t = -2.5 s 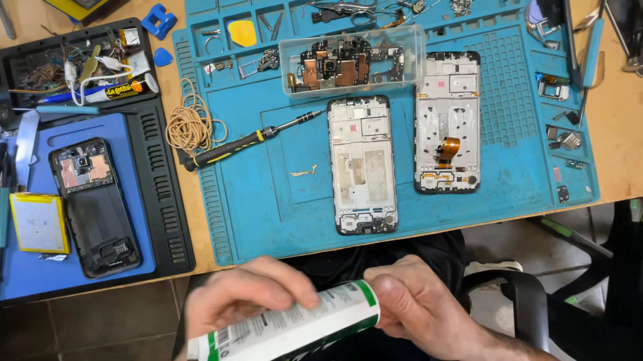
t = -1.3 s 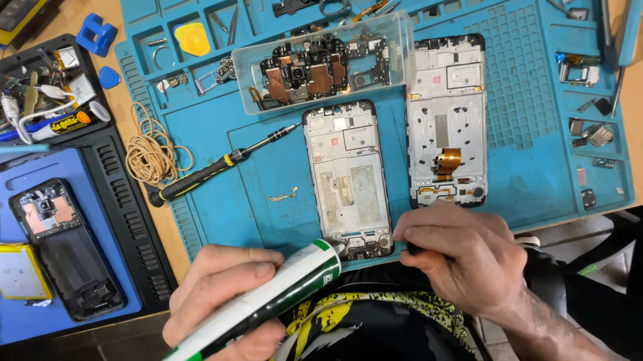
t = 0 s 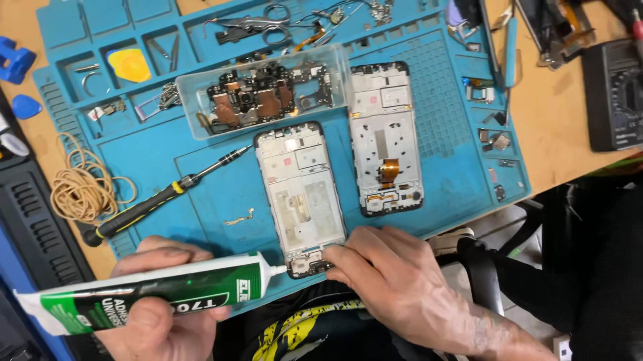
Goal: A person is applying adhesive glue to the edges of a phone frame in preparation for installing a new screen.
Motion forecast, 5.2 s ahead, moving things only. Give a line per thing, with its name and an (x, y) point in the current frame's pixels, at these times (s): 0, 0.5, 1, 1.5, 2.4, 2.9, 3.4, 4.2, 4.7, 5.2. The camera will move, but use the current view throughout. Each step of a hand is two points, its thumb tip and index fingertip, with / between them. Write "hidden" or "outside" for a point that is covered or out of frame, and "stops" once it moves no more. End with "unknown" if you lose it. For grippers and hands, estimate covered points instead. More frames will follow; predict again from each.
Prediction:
green and white T7000 glue tube: (151, 296) (149, 296) (154, 293) (202, 302) (154, 302) (140, 304) (106, 304) (101, 306) (103, 309) (216, 333)
small black circuit board with antenna wire: (316, 268) (321, 267) (339, 267) (369, 241) hidden hidden hidden hidden hidden (374, 235)
left hand: (156, 301)/(185, 258) (160, 300)/(185, 258) (159, 300)/(189, 257) (217, 326)/(229, 265) (159, 315)/(182, 264) (144, 320)/(172, 266) (85, 319)/(131, 270) (94, 317)/(132, 270) (94, 324)/(135, 274) (250, 351)/(239, 292)
right hand: (323, 268)/(332, 253) (325, 267)/(343, 264) (344, 261)/(347, 258) (384, 225)/(375, 214) (320, 249)/(329, 269) (323, 264)/(318, 255) (316, 250)/(324, 259) (318, 262)/(312, 252) (328, 260)/(334, 265) (339, 276)/(355, 248)

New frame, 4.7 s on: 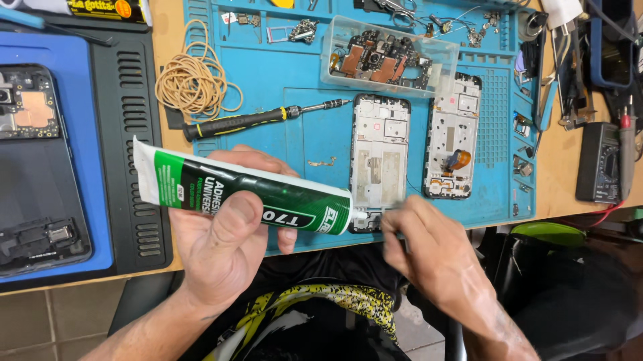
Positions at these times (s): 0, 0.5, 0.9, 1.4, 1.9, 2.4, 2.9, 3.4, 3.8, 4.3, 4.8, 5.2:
green and white T7000 glue tube: (246, 194) (332, 247) (296, 214) (358, 245) (360, 257) (355, 256) (359, 257) (362, 257) (360, 256) (356, 254) (350, 252) (346, 252)
left hand: (251, 201)/(270, 175) (365, 269)/(344, 222) (316, 232)/(294, 201) (383, 262)/(354, 231) (383, 272)/(365, 237) (382, 269)/(359, 236) (384, 275)/(363, 237) (387, 270)/(363, 238) (385, 272)/(360, 234) (381, 270)/(357, 233) (374, 266)/(352, 226) (372, 264)/(350, 226)
right hand: (386, 229)/(392, 234) (394, 244)/(416, 222) (388, 251)/(404, 226) (383, 248)/(402, 217) (391, 244)/(404, 214) (387, 247)/(400, 215) (389, 245)/(403, 214) stops

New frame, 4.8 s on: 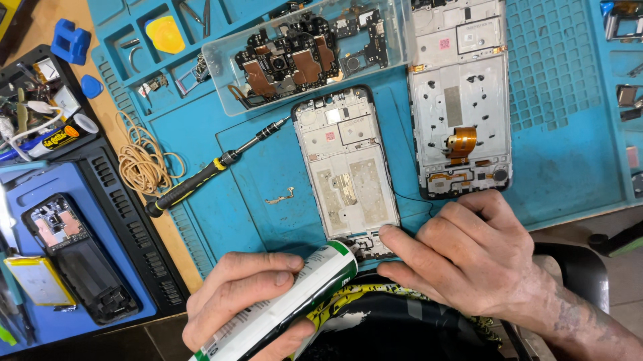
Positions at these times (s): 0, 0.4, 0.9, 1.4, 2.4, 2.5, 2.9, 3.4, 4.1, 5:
green and white T7000 glue tube: (276, 311) (267, 313) (256, 315) (243, 323) (267, 329) (268, 329) (271, 328) (280, 324) (288, 322) (182, 309)
left hand: (313, 321)/(286, 274) (304, 321)/(283, 274) (294, 316)/(271, 271) (277, 332)/(255, 284) (306, 330)/(273, 296) (307, 331)/(274, 295) (308, 329)/(277, 291) (315, 326)/(287, 288) (327, 331)/(296, 290) (140, 322)/(180, 277)
right hand: (378, 268)/(388, 231) (376, 268)/(388, 232) (376, 270)/(385, 231) (377, 270)/(386, 232) (386, 273)/(383, 234) (385, 273)/(382, 235) (377, 271)/(384, 232) (374, 269)/(385, 231) (373, 270)/(384, 230) (436, 278)/(415, 252)

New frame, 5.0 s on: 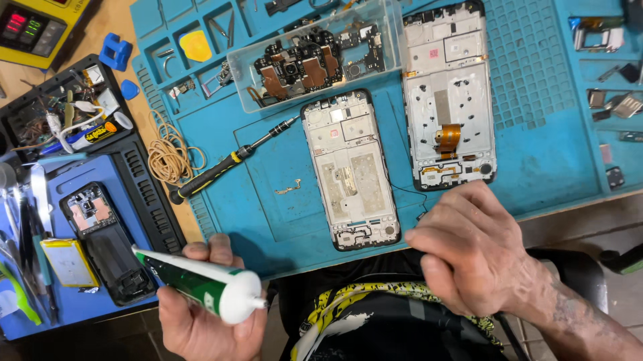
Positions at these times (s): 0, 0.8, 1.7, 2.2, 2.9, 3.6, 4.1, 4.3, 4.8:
green and white T7000 glue tube: (201, 283) (260, 250) (253, 263) (254, 262) (222, 318) (232, 306) (362, 270) (567, 98) (520, 71)
black glue tube cap: hidden (360, 294) (366, 305) (369, 301) (345, 322) (357, 319) (430, 256) (459, 232) (530, 171)
left hand: (165, 291)/(200, 255) (229, 249)/(251, 233) (219, 265)/(247, 251) (222, 267)/(246, 248) outside/(229, 297) (249, 337)/(252, 283) (386, 330)/(386, 233) (392, 316)/(383, 211) (317, 257)/(309, 211)
right hand: (431, 257)/(413, 235) (326, 341)/(327, 304) (319, 336)/(331, 326) (325, 324)/(337, 319) outside/(300, 343) outside/(345, 340) outside/(397, 234) (567, 164)/(620, 81) (623, 43)/(624, 13)

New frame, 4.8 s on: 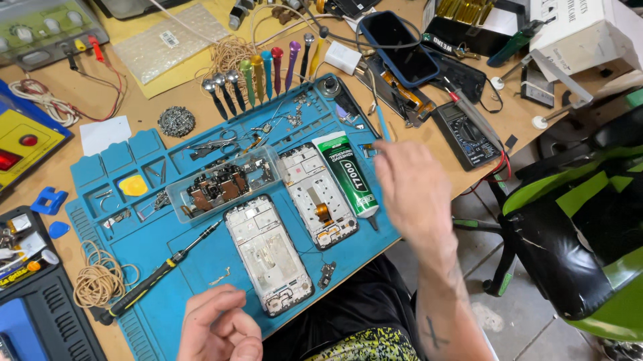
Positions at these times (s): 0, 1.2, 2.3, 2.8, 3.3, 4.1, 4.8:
blue-handled pry tool: (383, 124) outside outside (233, 345) (227, 304) (230, 296) (230, 295)
left hand: (254, 327)/(241, 295) (265, 331)/(271, 320) (271, 316)/(277, 311) (257, 296)/(266, 297) (252, 271)/(271, 302) (252, 268)/(265, 287) (250, 270)/(264, 286)
right hand: (378, 157)/(377, 145) (290, 307)/(296, 271) (291, 295)/(294, 273) (290, 297)/(294, 273) (290, 297)/(294, 273) (291, 300)/(293, 279) (288, 298)/(294, 281)

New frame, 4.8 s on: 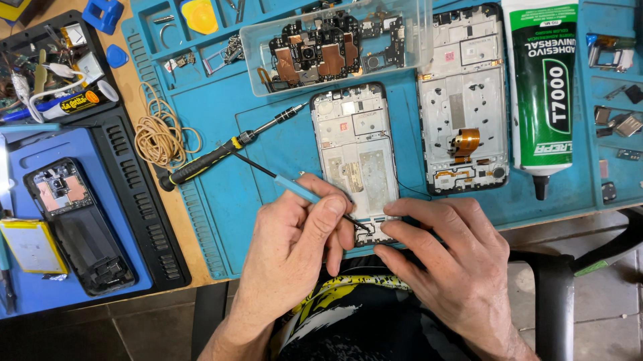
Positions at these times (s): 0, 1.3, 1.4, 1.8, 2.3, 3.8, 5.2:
blue-handled pry tool: (299, 191) (295, 183) (295, 183) (294, 185) (306, 186) (238, 216) (248, 200)
left hand: (338, 198)/(348, 218) (334, 192)/(346, 214) (334, 193)/(346, 216) (333, 195)/(344, 214) (341, 195)/(353, 214) (252, 217)/(230, 219) (308, 224)/(289, 209)
right hand: (374, 241)/(388, 226) (374, 237)/(372, 229) (373, 236)/(372, 230) (375, 242)/(383, 226) (374, 240)/(387, 237) (381, 238)/(381, 232) (392, 235)/(393, 231)

